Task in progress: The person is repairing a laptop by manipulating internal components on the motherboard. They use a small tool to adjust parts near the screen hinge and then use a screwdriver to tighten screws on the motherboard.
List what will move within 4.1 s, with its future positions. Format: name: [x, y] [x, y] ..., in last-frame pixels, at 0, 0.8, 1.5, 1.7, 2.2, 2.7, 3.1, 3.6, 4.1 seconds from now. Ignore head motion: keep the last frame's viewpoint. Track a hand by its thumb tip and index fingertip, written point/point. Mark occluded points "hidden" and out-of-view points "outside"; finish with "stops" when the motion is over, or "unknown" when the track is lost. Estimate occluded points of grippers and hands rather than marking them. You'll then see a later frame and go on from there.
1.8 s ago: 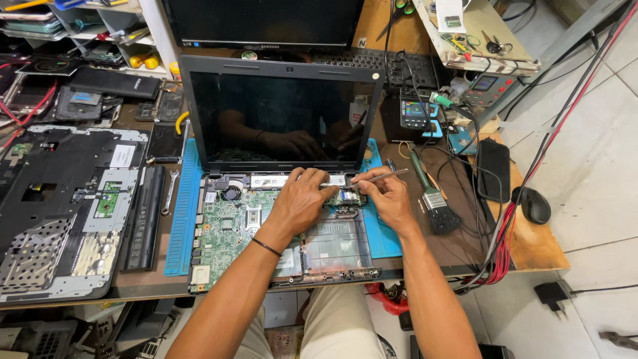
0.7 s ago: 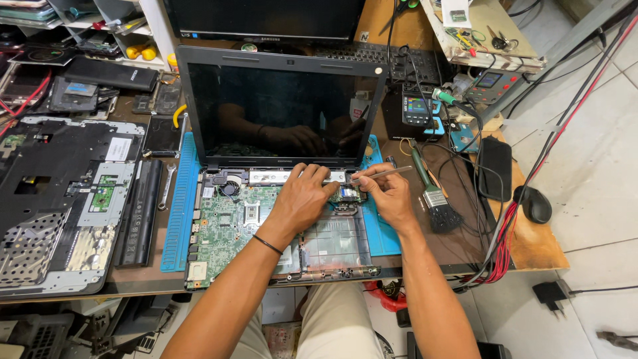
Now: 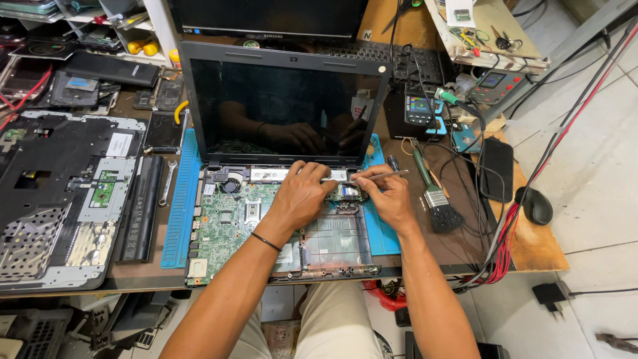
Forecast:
metal tweezers: [379, 176] [364, 178] [355, 180] [354, 180] [356, 180] [356, 181] [361, 179] [341, 159] [337, 172]
left hand: [323, 186]/[333, 187] [308, 184]/[310, 181] [306, 181]/[314, 184] [307, 181]/[315, 184] [309, 182]/[317, 185] [312, 182]/[316, 186] [307, 179]/[311, 180] [253, 142]/[269, 136] [277, 189]/[286, 187]
right hand: [359, 178]/[363, 177] [344, 180]/[345, 178] [337, 181]/[339, 180] [338, 181]/[340, 180] [337, 180]/[339, 179] [338, 181]/[340, 180] [341, 180]/[343, 179] [321, 162]/[323, 158] [318, 175]/[320, 173]

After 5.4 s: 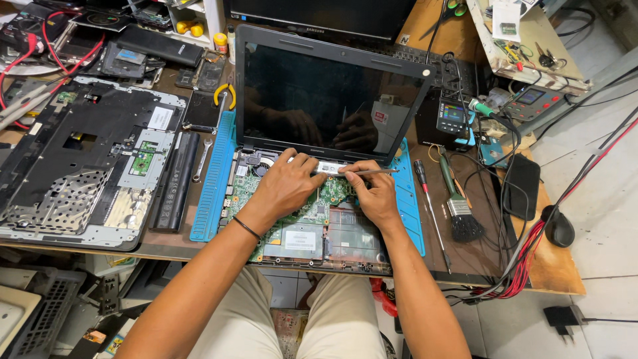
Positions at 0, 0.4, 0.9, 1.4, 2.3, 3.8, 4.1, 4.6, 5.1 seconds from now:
metal tweezers: [367, 173] [364, 171] [366, 172] [367, 171] [365, 172] [350, 150] [350, 164] [342, 171] [339, 172]
left hand: [313, 179]/[322, 178] [314, 178]/[321, 179] [314, 178]/[320, 180] [313, 177]/[322, 178] [317, 178]/[319, 181] [288, 172]/[293, 174] stops
right hand: [348, 170]/[349, 170] [347, 168]/[346, 169] [347, 169]/[346, 170] [347, 169]/[346, 169] [346, 169]/[346, 169] [326, 158]/[324, 155] [326, 166]/[324, 164] [318, 173]/[316, 169] [317, 173]/[315, 169]

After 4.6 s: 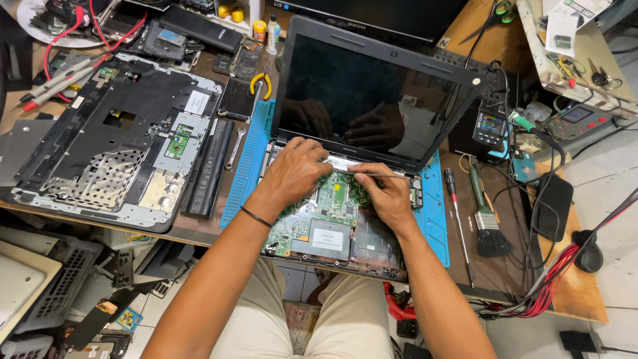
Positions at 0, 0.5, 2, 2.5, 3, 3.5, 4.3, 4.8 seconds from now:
metal tweezers: [379, 175] [376, 175] [378, 158] [368, 166] [363, 167] [361, 170] stops
left hand: [320, 167]/[328, 171] [320, 167]/[329, 171] [316, 167]/[325, 173] [311, 160]/[312, 168] [317, 164]/[314, 164] [318, 166]/[314, 162] [294, 135]/[308, 130] [286, 165]/[303, 166]
right hand: [354, 174]/[352, 169] [354, 174]/[352, 169] [356, 158]/[359, 158] [346, 164]/[347, 160] [343, 164]/[343, 162] [340, 168]/[338, 165] stops

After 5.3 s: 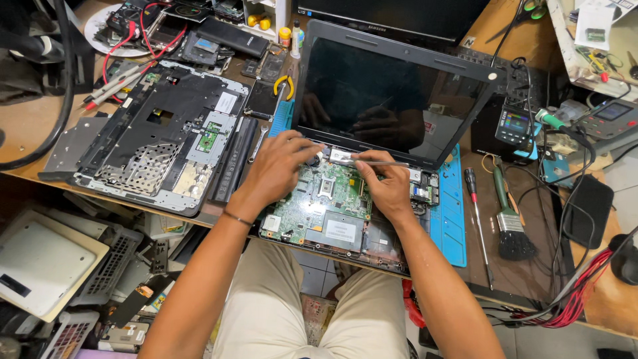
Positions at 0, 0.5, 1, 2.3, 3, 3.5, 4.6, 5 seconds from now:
metal tweezers: [377, 164] [395, 157] [373, 185] [306, 188] [304, 188] [311, 188] [306, 195] [304, 193]
left hand: [293, 164]/[319, 155] [268, 192]/[280, 173] [267, 195]/[283, 174] [280, 186]/[275, 182] [280, 201]/[276, 192] [279, 199]/[280, 196] [280, 205]/[278, 198] [261, 205]/[270, 198]
right hand: [358, 159]/[358, 155] [381, 152]/[379, 145] [369, 187]/[371, 166] [315, 187]/[305, 188] [318, 186]/[308, 188] [318, 189]/[312, 186] [308, 195]/[302, 193] [308, 195]/[303, 195]

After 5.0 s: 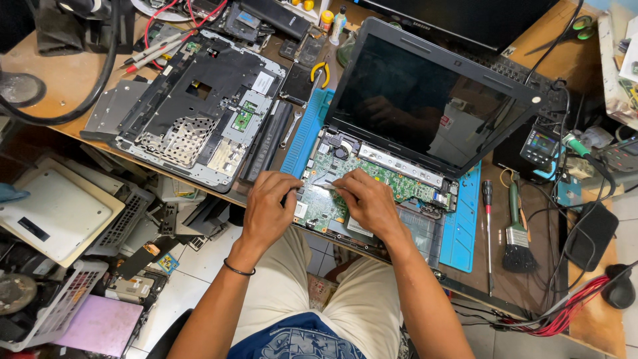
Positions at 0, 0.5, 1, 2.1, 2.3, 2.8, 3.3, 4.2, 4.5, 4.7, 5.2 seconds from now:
metal tweezers: [335, 186] [334, 186] [333, 187] [335, 194] [354, 187] [369, 170] [364, 174] [368, 173] stops
left hand: [291, 191]/[302, 186] [293, 189]/[308, 184] [294, 187]/[307, 187] [298, 187]/[304, 189] [296, 186]/[310, 180] [327, 172]/[320, 172] [319, 167]/[319, 161] [303, 180]/[324, 169] [312, 174]/[326, 162] [325, 173]/[319, 168] [318, 169]/[320, 159]
right hand: [338, 188]/[334, 188] [338, 188]/[335, 188] [338, 187]/[333, 186] [337, 193]/[333, 195] [346, 191]/[344, 186] [364, 172]/[366, 167] [357, 176]/[359, 168] [361, 174]/[362, 167] stops

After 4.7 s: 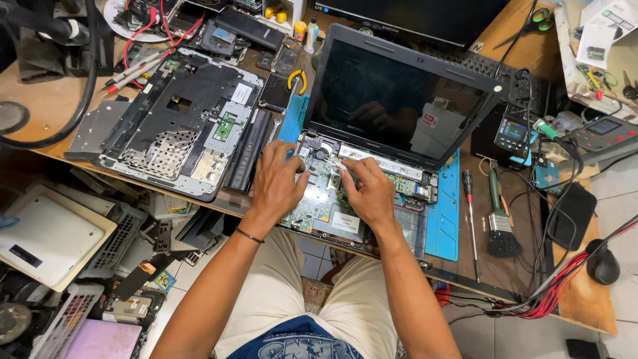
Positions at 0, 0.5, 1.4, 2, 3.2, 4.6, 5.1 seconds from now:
left hand: [307, 174]/[300, 171] [300, 171]/[301, 162] [296, 176]/[305, 171] [291, 184]/[306, 169] [285, 182]/[304, 173] [291, 184]/[302, 172] [293, 179]/[303, 170]

